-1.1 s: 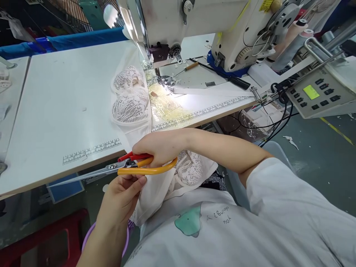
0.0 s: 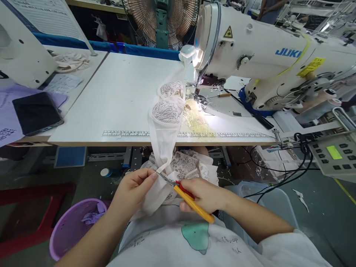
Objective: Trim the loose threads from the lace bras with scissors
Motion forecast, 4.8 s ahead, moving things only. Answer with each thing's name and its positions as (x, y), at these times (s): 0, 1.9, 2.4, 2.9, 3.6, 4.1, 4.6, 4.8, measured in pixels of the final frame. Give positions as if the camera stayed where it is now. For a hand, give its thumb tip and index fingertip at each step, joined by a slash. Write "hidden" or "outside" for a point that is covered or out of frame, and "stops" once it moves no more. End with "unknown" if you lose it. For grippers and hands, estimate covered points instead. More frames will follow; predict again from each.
scissors with red and yellow handles: (177, 186) (200, 152) (199, 179) (202, 179) (205, 156) (208, 152) (210, 170) (207, 170)
white lace bra: (160, 193) hidden (174, 190) (172, 186) (194, 185) (188, 186) (185, 185) (184, 183)
right hand: (178, 209)/(189, 198) (196, 168)/(198, 165) (205, 189)/(206, 183) (199, 192)/(206, 186) (191, 172)/(196, 161) (189, 163)/(196, 157) (219, 190)/(213, 180) (213, 190)/(214, 179)

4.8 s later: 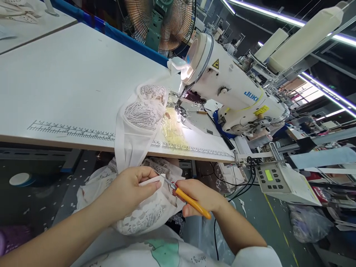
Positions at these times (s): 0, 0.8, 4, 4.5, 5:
scissors with red and yellow handles: (178, 191) (184, 202) (166, 188) (157, 182) (150, 177)
white lace bra: (149, 209) (139, 215) hidden hidden hidden
white lace bra: (144, 108) (144, 108) (86, 208) (100, 213) (108, 217)
left hand: (164, 183)/(156, 189) (156, 183)/(149, 188) unknown
right hand: (182, 218)/(184, 200) (168, 227)/(169, 199) (163, 197)/(159, 178) unknown

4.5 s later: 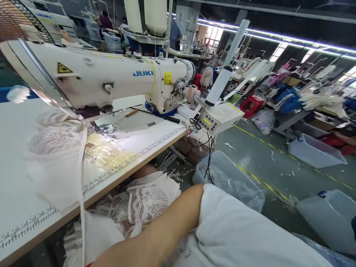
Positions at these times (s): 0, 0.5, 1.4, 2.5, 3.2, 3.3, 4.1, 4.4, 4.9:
scissors with red and yellow handles: (97, 235) (92, 236) (68, 237) (61, 244) (126, 235) (126, 234) (116, 236) (122, 216) (128, 212)
white lace bra: outside outside (109, 247) (118, 237) outside outside outside outside (98, 256)

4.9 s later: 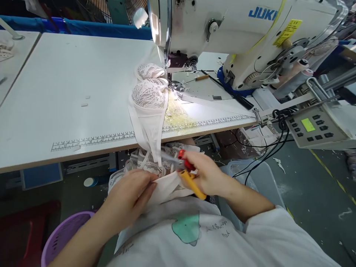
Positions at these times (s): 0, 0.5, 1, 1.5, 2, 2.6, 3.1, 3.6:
scissors with red and yellow handles: (182, 167) (211, 156) (175, 188) (185, 187) (194, 162) (185, 162) (188, 173) (191, 173)
white lace bra: (164, 189) (172, 182) (160, 191) (145, 201) (173, 195) (164, 193) (161, 194) (160, 195)
left hand: (153, 184)/(157, 185) (157, 187)/(154, 195) unknown
right hand: (182, 178)/(186, 172) (203, 165)/(204, 160) (179, 192)/(184, 187) (183, 197)/(186, 191) (174, 175)/(181, 168) (184, 191)/(184, 170) (189, 199)/(199, 177) (183, 188)/(199, 178)

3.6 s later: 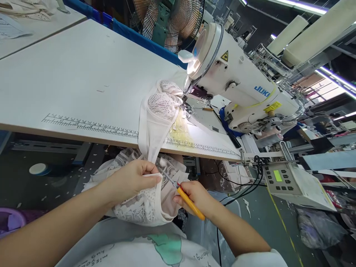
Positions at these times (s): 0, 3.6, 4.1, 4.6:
scissors with red and yellow handles: (180, 190) (149, 193) (130, 196) (131, 181)
white lace bra: (162, 104) (119, 194) (105, 224) (125, 205)
left hand: (163, 178)/(151, 185) (50, 198)/(72, 171) (52, 246)/(58, 240) (112, 203)/(123, 186)
right hand: (170, 203)/(186, 198) (148, 199)/(155, 198) (142, 206)/(142, 200) (148, 187)/(155, 182)

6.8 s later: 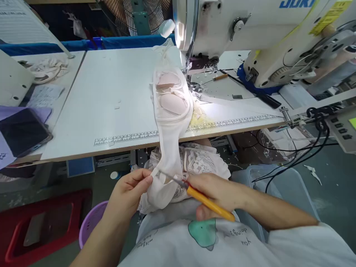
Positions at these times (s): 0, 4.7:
scissors with red and yellow handles: (188, 188) (225, 158)
white lace bra: (164, 189) (219, 192)
right hand: (191, 217)/(199, 195) (213, 172)/(220, 163)

